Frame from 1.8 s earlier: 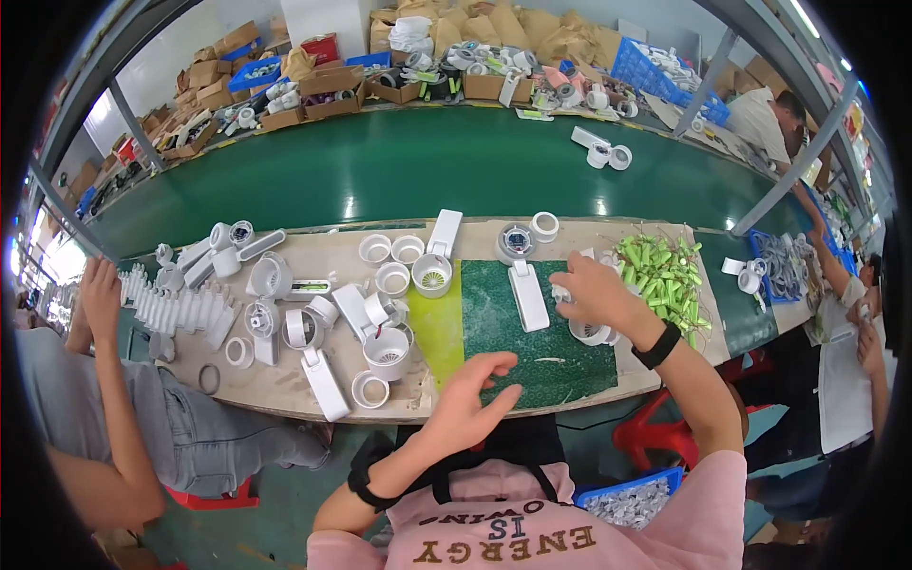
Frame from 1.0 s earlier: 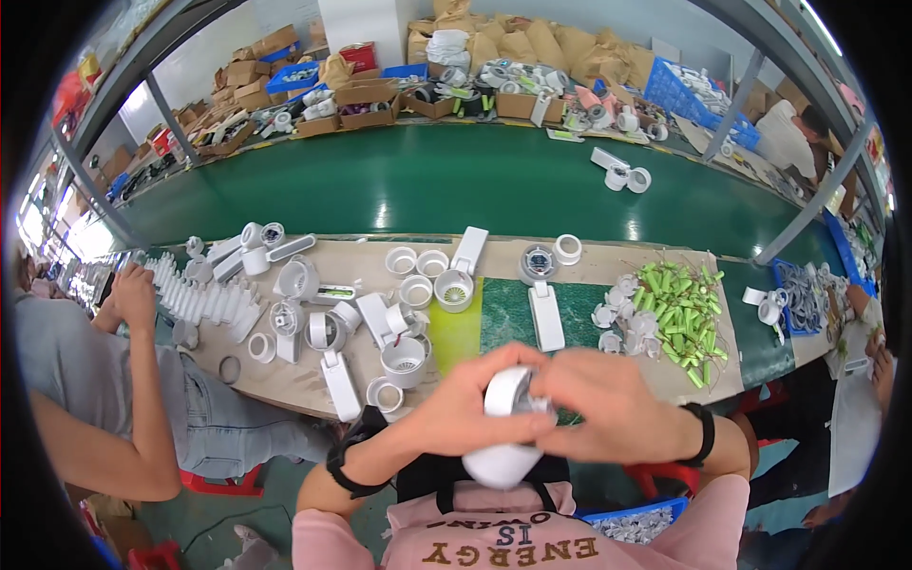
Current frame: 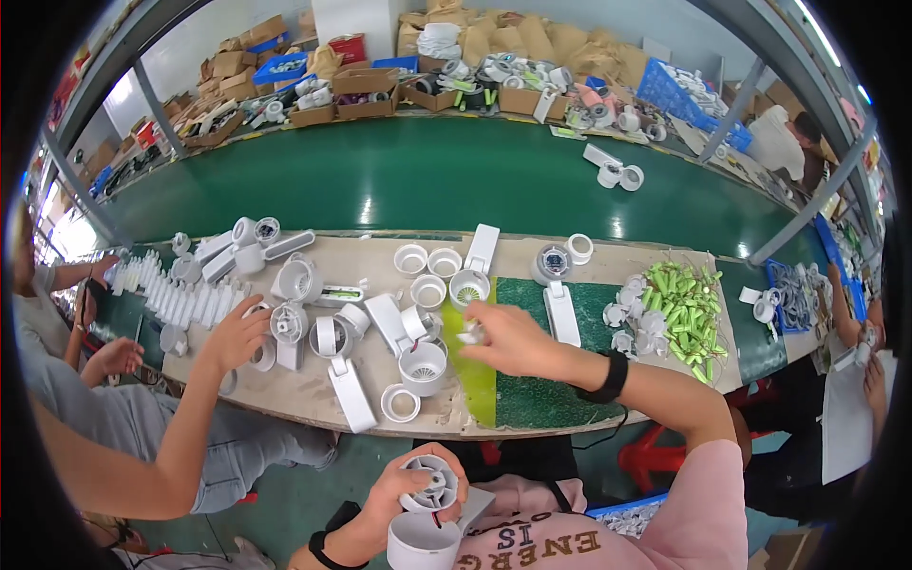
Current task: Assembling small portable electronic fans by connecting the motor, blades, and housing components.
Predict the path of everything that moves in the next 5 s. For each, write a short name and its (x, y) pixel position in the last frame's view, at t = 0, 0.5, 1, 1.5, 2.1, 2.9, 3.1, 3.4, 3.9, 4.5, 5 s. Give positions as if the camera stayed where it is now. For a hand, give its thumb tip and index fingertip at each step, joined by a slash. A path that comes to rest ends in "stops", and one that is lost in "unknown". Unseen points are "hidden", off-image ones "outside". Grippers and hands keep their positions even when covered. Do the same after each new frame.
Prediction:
white handheld fan with grey-faced handle: (432, 516) (377, 453) hidden hidden hidden hidden hidden hidden hidden hidden hidden
white handheld fan with open housing: (613, 170) (613, 170) (598, 171) (599, 187) (681, 194) (762, 343) (758, 346) (745, 343) (747, 347) (745, 333) (751, 329)
small white fan blade: (470, 335) (521, 324) stops
left hand: (431, 480)/(459, 478) (351, 412)/(399, 419) (322, 372)/(356, 386) (273, 423)/(287, 431) (260, 407)/(261, 407) (227, 309)/(232, 302) (227, 301)/(236, 289) (229, 317)/(239, 313) (231, 301)/(238, 299) (223, 309)/(225, 306) (222, 328)/(220, 321)
right hand: (466, 349)/(473, 318) (642, 182)/(649, 172) (592, 187)/(615, 162) (597, 195)/(611, 178) (718, 202)/(670, 177) (770, 343)/(757, 338) (748, 352)/(765, 367) (727, 358)/(750, 353) (725, 351)/(739, 368) (765, 341)/(750, 338) (759, 340)/(751, 336)

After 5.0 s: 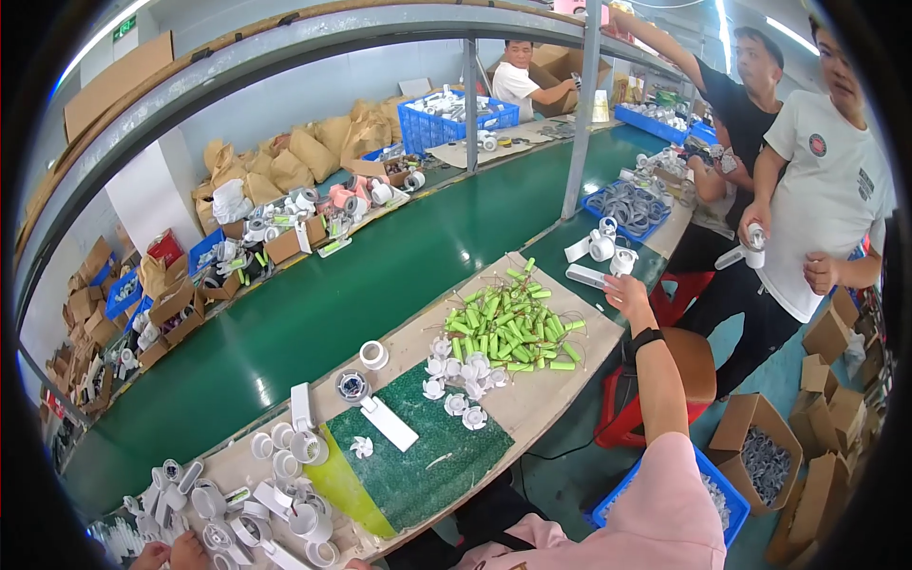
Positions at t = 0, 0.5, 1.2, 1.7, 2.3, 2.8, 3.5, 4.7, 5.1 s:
white handheld fan with grey-faced handle: hidden outside outside outside (424, 558) (424, 564) (427, 568) outside outside
translucent white fan blade: (473, 418) (473, 418) (478, 415) (487, 416) (436, 524) (430, 537) (434, 538) (429, 554) (439, 559)
left hand: (202, 553)/(198, 549) outside/(378, 556) (360, 545)/(397, 541) (369, 537)/(401, 537) (394, 528)/(413, 526) (405, 537)/(407, 532) (407, 540)/(411, 536) (397, 549)/(418, 540) (409, 557)/(426, 545)
right hand: (622, 273)/(614, 275) (618, 341)/(611, 337) (479, 420)/(480, 398) (489, 423)/(487, 401) (440, 542)/(421, 509) (437, 552)/(441, 538) (437, 555)/(455, 547) outside/(441, 555) outside/(451, 561)

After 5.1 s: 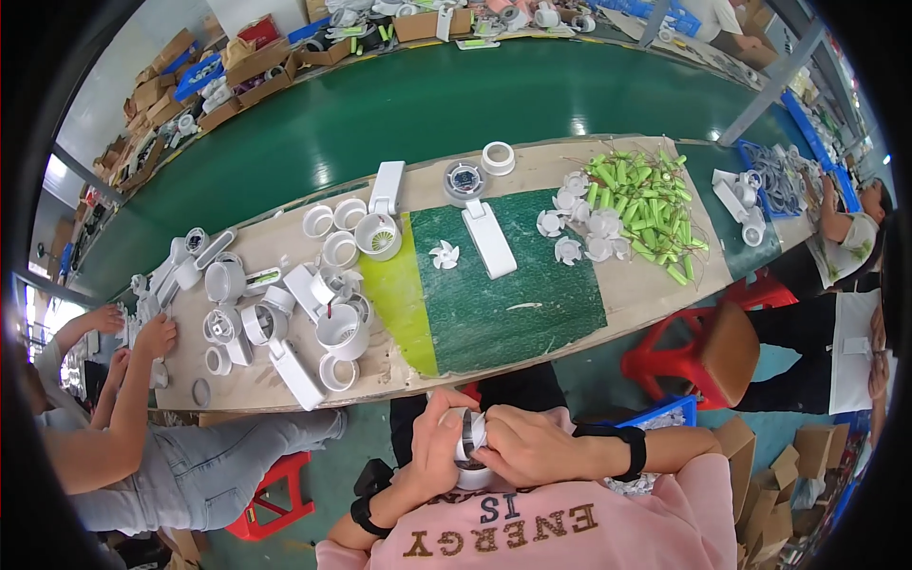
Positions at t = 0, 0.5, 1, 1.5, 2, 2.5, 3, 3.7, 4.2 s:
white handheld fan with grey-faced handle: (472, 453) (471, 448) (448, 407) (466, 312) (513, 78) (417, 302) (432, 358) (434, 377) (442, 389)
translucent white fan blade: (477, 429) (475, 422) (432, 368) (443, 259) (520, 57) (410, 255) (449, 323) (451, 348) (447, 351)
left hand: (453, 418)/(470, 406) (457, 408)/(466, 399) (410, 334)/(455, 351) (404, 322)/(455, 302) (433, 401)/(459, 395) (346, 319)/(379, 278) (403, 381)/(404, 329) (431, 356)/(431, 323) (403, 347)/(442, 328)
right hand: (477, 457)/(491, 438) (476, 447)/(488, 431) (510, 427)/(496, 380) (556, 346)/(538, 302) (531, 109)/(544, 108) (516, 364)/(492, 297) (490, 401)/(488, 319) (453, 387)/(429, 317) (511, 172)/(498, 140)

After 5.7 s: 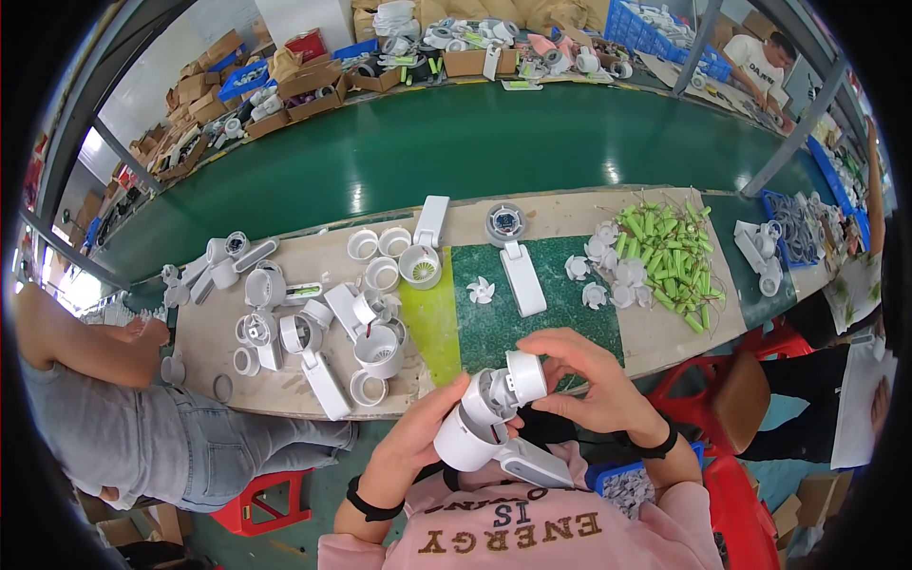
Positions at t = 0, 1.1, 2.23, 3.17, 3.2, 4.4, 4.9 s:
white handheld fan with grey-faced handle: (484, 430) (549, 376) (547, 393) (492, 440) (490, 443) (469, 461) (475, 477)
white ring-shaped fan cover: (526, 376) hidden hidden (561, 412) (559, 414) (514, 418) (512, 432)
left hand: (462, 376)/(509, 388) (487, 369)/(502, 373) (516, 366)/(530, 381) (483, 398)/(513, 405) (485, 396)/(515, 404) (478, 417)/(504, 417) (479, 442)/(491, 415)
right hand: (541, 401)/(525, 352) (533, 421)/(545, 367) (553, 439)/(566, 392) (540, 440)/(543, 381) (543, 442)/(547, 382) (515, 449)/(520, 397) (514, 466)/(514, 410)

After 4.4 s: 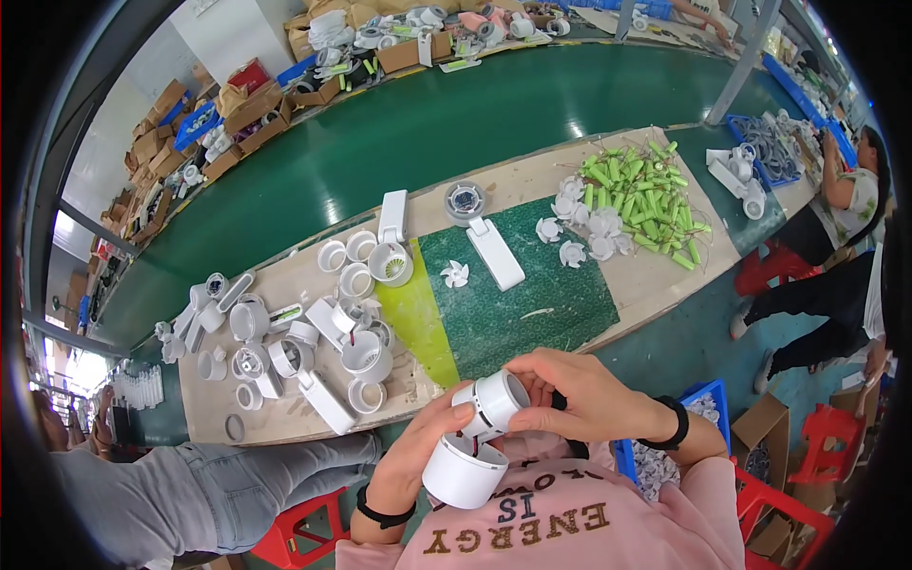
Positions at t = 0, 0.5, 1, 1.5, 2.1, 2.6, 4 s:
white handheld fan with grey-faced handle: (472, 449) (483, 464) (478, 433) (459, 433) (459, 434) (472, 377) (469, 386)
white ring-shaped fan cover: (502, 396) (504, 411) (497, 389) (495, 380) (495, 389) (512, 344) (506, 418)
left hand: (468, 403)/(500, 397) (476, 427)/(489, 397) (461, 387)/(495, 393) (447, 383)/(490, 381) (445, 390)/(495, 388) (437, 387)/(481, 364) (492, 417)/(446, 360)
right hand: (514, 428)/(510, 373) (520, 445)/(507, 388) (509, 414)/(505, 368) (506, 440)/(510, 372) (506, 424)/(508, 372) (528, 377)/(539, 331) (523, 434)/(509, 367)

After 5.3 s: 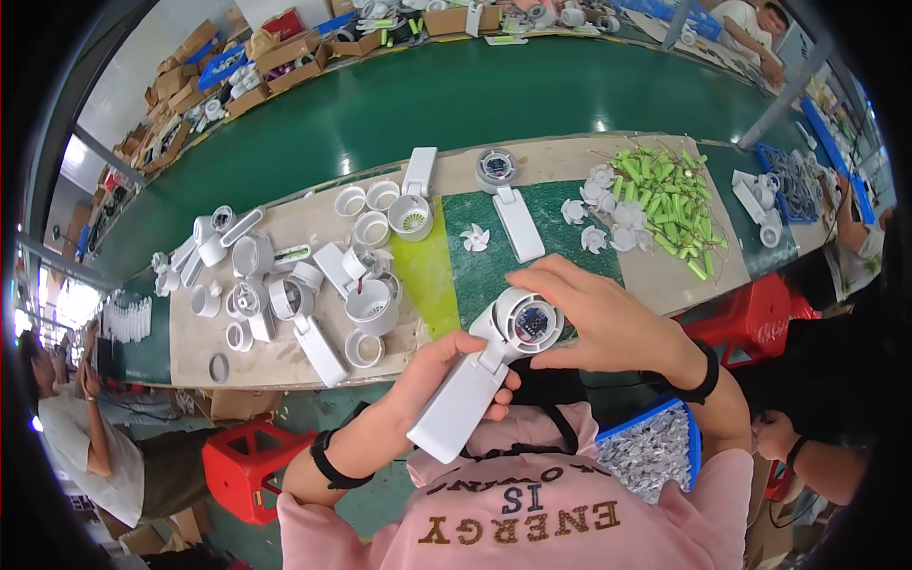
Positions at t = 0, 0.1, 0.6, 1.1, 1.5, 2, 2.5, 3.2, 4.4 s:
white handheld fan with grey-faced handle: (487, 363) (488, 365) (476, 372) (462, 372) (451, 337) (433, 341) (413, 368) (432, 324) (515, 108)
white ring-shaped fan cover: (487, 322) (485, 323) (482, 334) (473, 341) (458, 364) (449, 368) hidden hidden hidden
left hand: (477, 341)/(513, 361) (480, 339)/(513, 358) (474, 343)/(505, 366) (456, 344)/(490, 375) (489, 387)/(481, 314) (488, 386)/(463, 315) (482, 403)/(461, 326) (484, 352)/(464, 290) (459, 385)/(464, 363)
right hand: (542, 355)/(518, 279) (543, 359)/(513, 291) (546, 363)/(512, 305) (536, 374)/(512, 305) (521, 380)/(505, 311) (498, 381)/(495, 306) (498, 410)/(483, 317) (498, 378)/(493, 284) (541, 124)/(538, 90)

